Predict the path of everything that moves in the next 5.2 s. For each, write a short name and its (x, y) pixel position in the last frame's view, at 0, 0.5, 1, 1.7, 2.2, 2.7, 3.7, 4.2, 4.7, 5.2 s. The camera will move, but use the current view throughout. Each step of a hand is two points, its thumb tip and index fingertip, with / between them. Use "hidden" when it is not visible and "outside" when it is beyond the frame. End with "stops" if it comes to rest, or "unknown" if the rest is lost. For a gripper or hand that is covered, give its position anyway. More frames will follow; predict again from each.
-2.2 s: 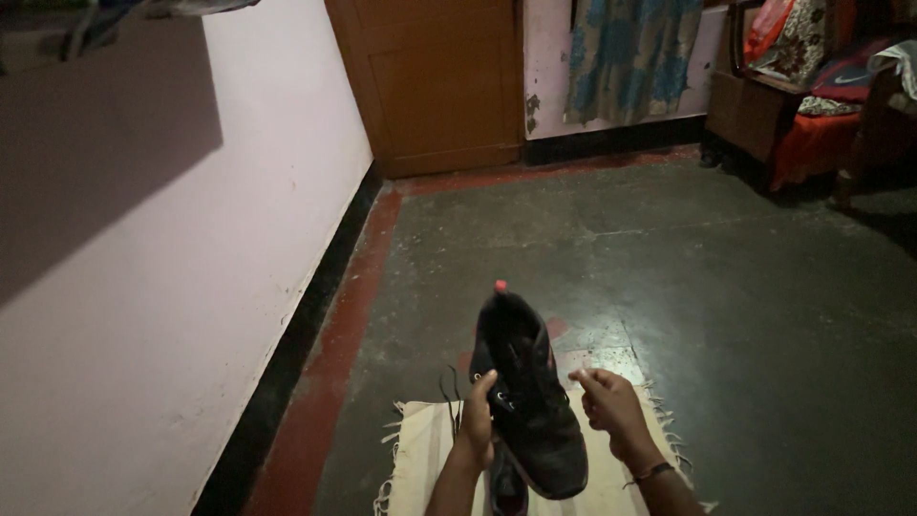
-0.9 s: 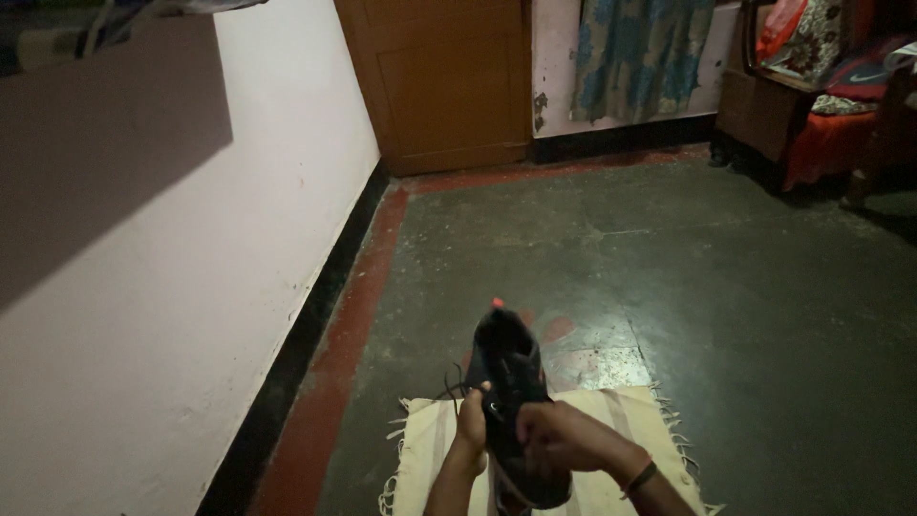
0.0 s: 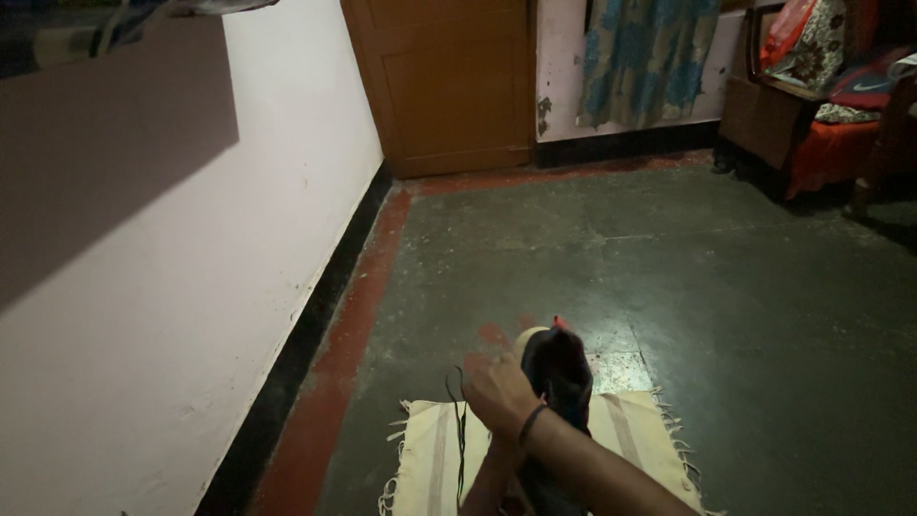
black sneaker with red heel tab: (559, 409) (534, 419) (532, 409) (532, 408) (537, 406) (533, 406) (539, 406) (536, 411) stops
black shoelace: (522, 391) (520, 379) (528, 398) (521, 406) (596, 435) (518, 400) (498, 397) (495, 394) (478, 386) (500, 399)
left hand: (523, 398)/(534, 391) (501, 390)/(526, 395) (489, 380)/(531, 394) (490, 381)/(533, 396) (493, 380)/(530, 390) (487, 378)/(523, 385) (500, 391)/(499, 383) (481, 378)/(485, 380) (403, 369)/(408, 370) (496, 390)/(494, 398)
right hand: (483, 397)/(492, 402) (530, 362)/(524, 368) (544, 402)/(539, 394) (520, 404)/(523, 401) (515, 398)/(517, 403) (539, 368)/(546, 345) (548, 368)/(545, 333) stops

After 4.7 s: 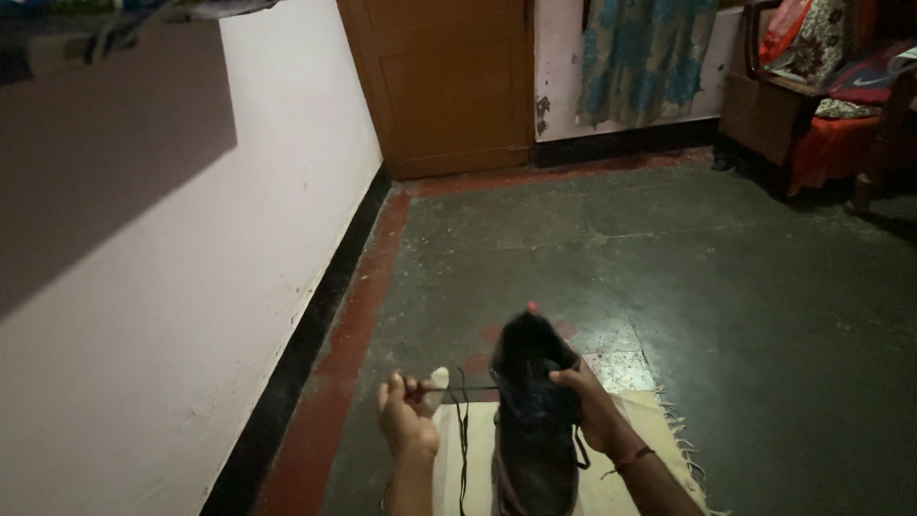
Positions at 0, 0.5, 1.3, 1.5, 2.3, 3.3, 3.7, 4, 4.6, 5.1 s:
black sneaker with red heel tab: (536, 416) (537, 416) (543, 412) (541, 415) (543, 416) (542, 417) (542, 419) (554, 411) (542, 420) (542, 420)
black shoelace: (479, 388) (501, 401) (509, 398) (509, 396) (499, 400) (509, 411) (509, 414) (497, 424) (497, 416) (537, 394)
left hand: (403, 373)/(408, 374) (496, 393)/(494, 401) (482, 388)/(465, 358) (506, 398)/(501, 388) (482, 414)/(479, 412) (506, 424)/(498, 410) (503, 432)/(497, 438) (450, 469)/(447, 465) (474, 396)/(474, 363) (519, 407)/(535, 385)
right hand: (549, 374)/(539, 340) (549, 372)/(543, 341) (564, 369)/(550, 339) (560, 371)/(549, 343) (561, 375)/(552, 352) (558, 375)/(551, 352) (556, 377)/(548, 352) (571, 366)/(559, 346) (556, 375)/(544, 349) (557, 378)/(539, 371)

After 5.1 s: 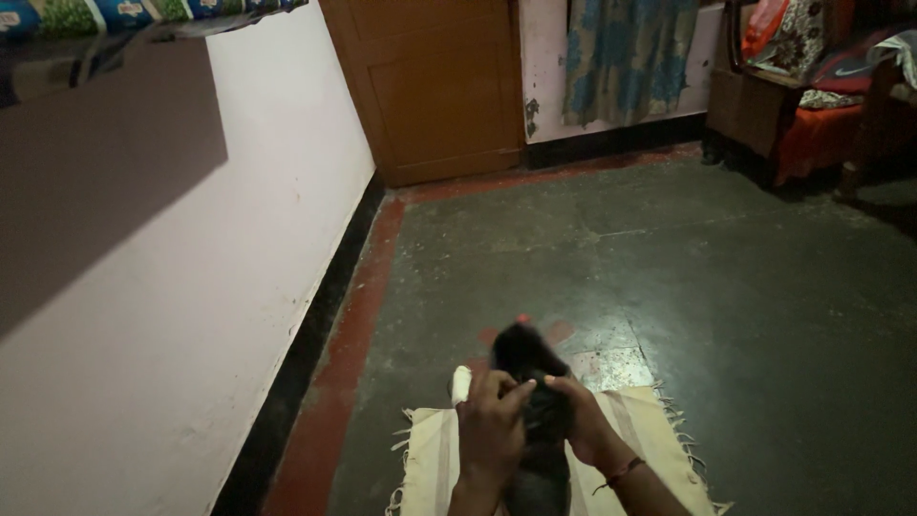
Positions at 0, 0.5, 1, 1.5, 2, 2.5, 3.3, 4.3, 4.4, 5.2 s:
black sneaker with red heel tab: (539, 420) (535, 422) (534, 424) (534, 425) (531, 424) (531, 424) (524, 421) (514, 418) (519, 421) (526, 418)
black shoelace: (532, 394) (530, 396) hidden hidden hidden hidden (527, 392) (518, 385) (519, 387) (484, 369)
left hand: (515, 408)/(529, 385) (519, 404)/(527, 399) (526, 404)/(529, 399) (528, 408)/(534, 404) (544, 416)/(537, 399) (542, 414)/(550, 411) (518, 396)/(521, 392) (478, 371)/(478, 363) (495, 383)/(494, 372) (457, 369)/(455, 368)
right hand: (552, 377)/(534, 371) (542, 380)/(532, 374) (537, 384)/(527, 375) (536, 384)/(525, 377) (548, 365)/(516, 374) (542, 374)/(526, 359) (536, 376)/(535, 345) (547, 369)/(540, 369) (547, 371)/(541, 368) (563, 373)/(558, 377)

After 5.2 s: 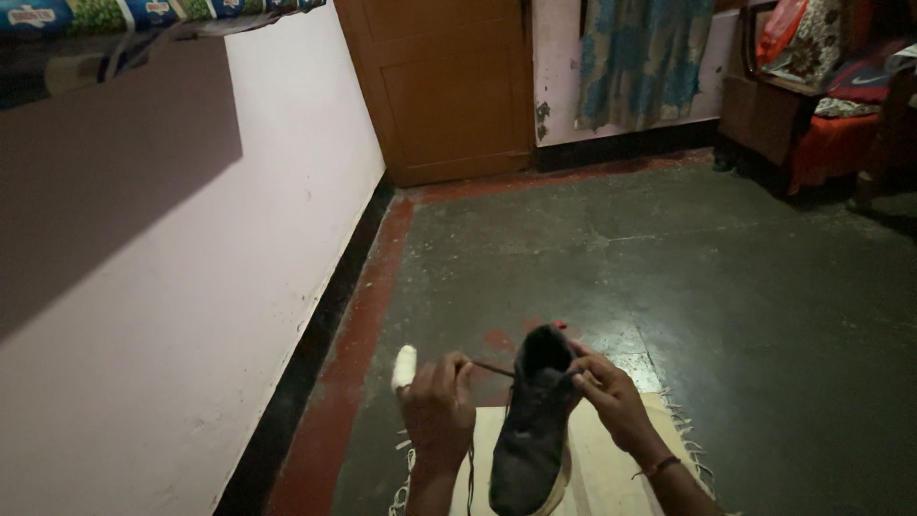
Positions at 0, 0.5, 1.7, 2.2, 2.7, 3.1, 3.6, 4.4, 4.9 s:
black sneaker with red heel tab: (534, 420) (551, 424) (521, 433) (523, 424) (539, 414) (545, 414) stops
black shoelace: (494, 370) (511, 423) (492, 463) (494, 463) (499, 440) (506, 440) (474, 420) (494, 385) (543, 398)
left hand: (467, 369)/(465, 368) (510, 409)/(512, 403) (500, 409)/(510, 398) (499, 400)/(508, 389) (483, 407)/(487, 395) (509, 464)/(511, 471) (417, 412)/(415, 402) (504, 404)/(508, 376) (530, 416)/(531, 351)
right hand: (572, 375)/(567, 380) (582, 370)/(577, 373) (559, 384)/(554, 359) (527, 434)/(537, 375) (551, 420)/(541, 370) (559, 420)/(548, 367) (562, 415)/(548, 366) (555, 418)/(543, 371) (553, 414)/(543, 375)

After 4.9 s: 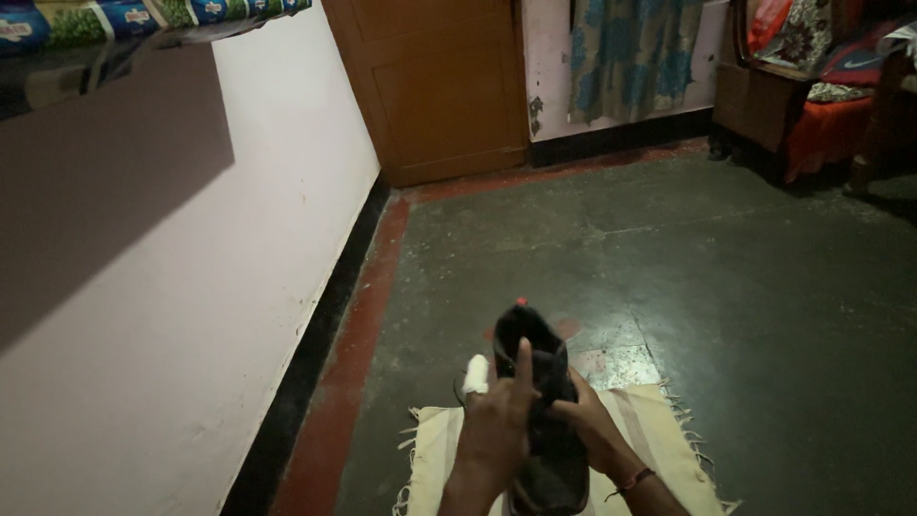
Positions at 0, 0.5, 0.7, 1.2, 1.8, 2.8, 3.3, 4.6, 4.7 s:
black sneaker with red heel tab: (543, 410) (538, 408) (537, 409) (536, 415) (530, 417) (526, 421) (528, 424) (537, 420) (537, 420)
black shoelace: (536, 394) (532, 387) (530, 385) (526, 378) (527, 375) hidden hidden hidden hidden
left hand: (524, 412)/(523, 347) (558, 425)/(555, 403) (566, 415)/(558, 402) (519, 375)/(518, 372) (519, 369)/(519, 369) (518, 376)/(519, 368) (531, 375)/(529, 370) (536, 387)/(523, 372) (540, 390)/(528, 382)
right hand: (547, 409)/(537, 371) (544, 397)/(536, 366) (545, 396)/(536, 368) (542, 416)/(539, 366) (534, 424)/(531, 369) (525, 429)/(518, 375) (520, 423)/(529, 372) (543, 426)/(536, 373) (542, 424)/(537, 373)

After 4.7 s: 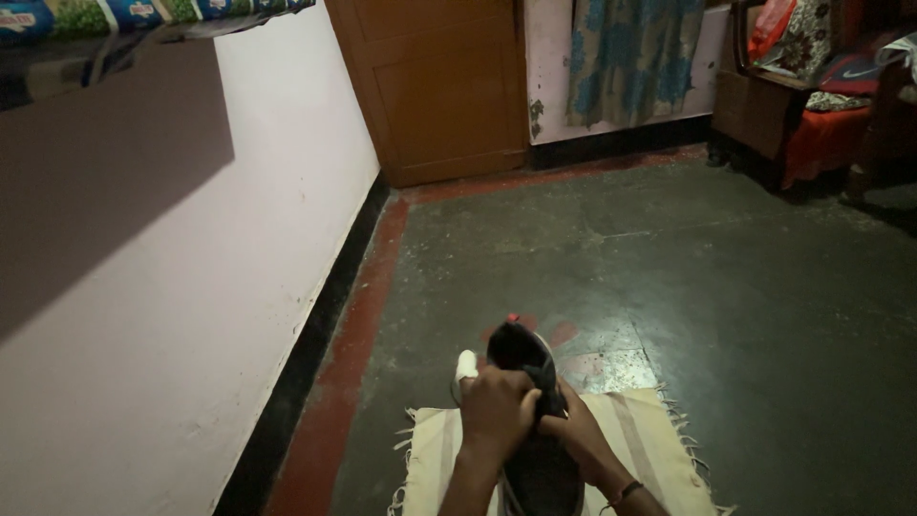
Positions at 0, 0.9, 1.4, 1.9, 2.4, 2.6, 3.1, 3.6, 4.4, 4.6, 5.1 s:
black shoelace: hidden (519, 381) (512, 403) (516, 406) (518, 404) (519, 407) (536, 406) (573, 368) (500, 392) (498, 400) (508, 395)
left hand: (539, 392)/(527, 383) (517, 361)/(512, 368) (502, 382)/(466, 377) (516, 400)/(478, 359) (501, 394)/(514, 372) (500, 388)/(518, 395) (499, 390)/(513, 396) (508, 405)/(518, 412) (521, 401)/(458, 363) (518, 398)/(465, 369) (521, 414)/(466, 375)
right hand: (541, 426)/(536, 375) (546, 423)/(536, 380) (545, 425)/(536, 376) (537, 431)/(530, 381) (539, 420)/(545, 384) (535, 422)/(531, 409) (548, 405)/(543, 407) (586, 342)/(582, 327) (515, 407)/(502, 385) (505, 410)/(500, 398) (518, 401)/(512, 393)

